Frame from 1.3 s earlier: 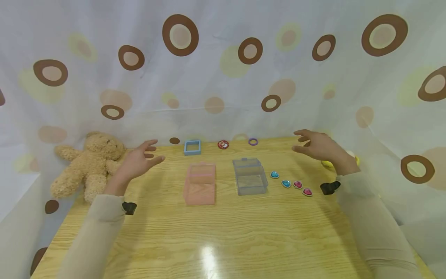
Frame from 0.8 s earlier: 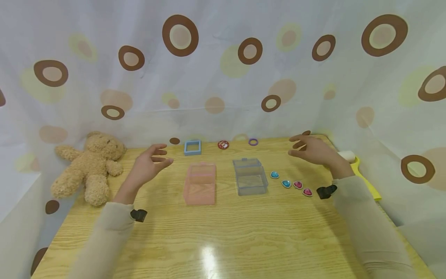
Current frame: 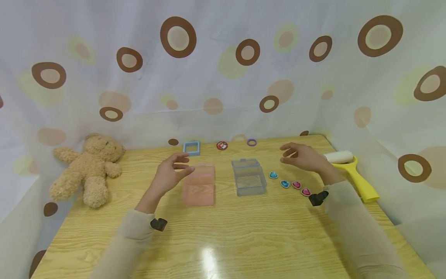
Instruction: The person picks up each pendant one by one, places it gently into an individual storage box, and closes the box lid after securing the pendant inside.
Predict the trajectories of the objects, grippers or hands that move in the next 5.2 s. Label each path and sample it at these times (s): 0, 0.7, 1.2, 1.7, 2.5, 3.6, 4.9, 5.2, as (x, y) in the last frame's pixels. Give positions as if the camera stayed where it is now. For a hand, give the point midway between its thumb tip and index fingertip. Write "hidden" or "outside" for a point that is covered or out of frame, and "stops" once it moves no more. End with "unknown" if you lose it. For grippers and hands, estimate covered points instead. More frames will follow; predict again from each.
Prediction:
blue gem pendant: (273, 175) (273, 175) (273, 175) (273, 175) (273, 175) (272, 175) (266, 167) (261, 168)
left hand: (198, 160) (222, 166) (234, 171) (242, 176) stops
right hand: (283, 154) (277, 160) (275, 164) (275, 168) (275, 171) (275, 174) (268, 166) (265, 168)

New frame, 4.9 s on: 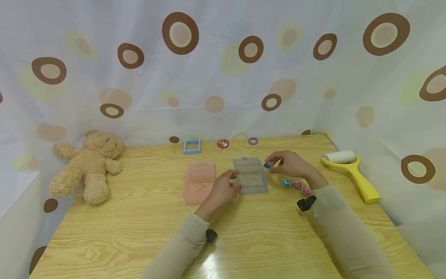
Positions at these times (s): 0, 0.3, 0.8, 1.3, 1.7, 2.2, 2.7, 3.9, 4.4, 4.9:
blue gem pendant: (268, 166) (262, 167) (257, 170) (253, 174) (251, 177) (251, 181) stops
right hand: (270, 165) (266, 167) (261, 169) (258, 172) (256, 177) (256, 179) (256, 178) (269, 167) (277, 171) (284, 174)

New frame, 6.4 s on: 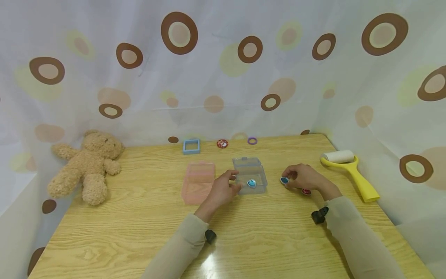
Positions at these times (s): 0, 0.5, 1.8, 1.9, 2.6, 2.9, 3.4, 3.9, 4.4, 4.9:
blue gem pendant: (284, 181) (281, 177) (262, 167) (260, 167) (254, 175) (253, 177) (252, 180) stops
right hand: (286, 180) (283, 176) (265, 167) (264, 167) (257, 175) (257, 177) (256, 179) (255, 178) (257, 174) (262, 168)

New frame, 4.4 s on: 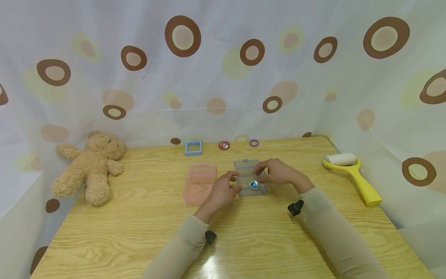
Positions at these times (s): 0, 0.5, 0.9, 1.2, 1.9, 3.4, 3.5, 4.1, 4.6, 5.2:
left hand: (246, 178) (240, 176) (230, 175) (217, 175) (199, 175) (197, 184) stops
right hand: (259, 176) (264, 170) (268, 167) (272, 167) (282, 169) (298, 179) (298, 181) (298, 184) (298, 184) (296, 180)

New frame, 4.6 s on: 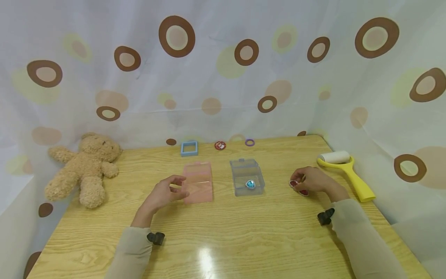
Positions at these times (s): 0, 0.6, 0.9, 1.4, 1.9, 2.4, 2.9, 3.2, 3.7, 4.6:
pink gem pendant: (293, 183) (290, 178) (284, 174) (272, 166) (257, 167) (245, 168) (234, 170) (228, 173) (215, 176) (203, 185)
right hand: (294, 183) (291, 179) (286, 174) (274, 166) (261, 167) (248, 169) (238, 170) (231, 173) (220, 177) (209, 186)

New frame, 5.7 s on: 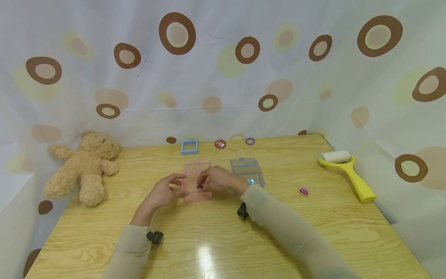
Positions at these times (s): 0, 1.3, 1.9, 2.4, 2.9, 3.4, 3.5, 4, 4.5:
right hand: (206, 186) (214, 178) (226, 172) (240, 171) (251, 169) (263, 168) (266, 169) (276, 170) (289, 174)

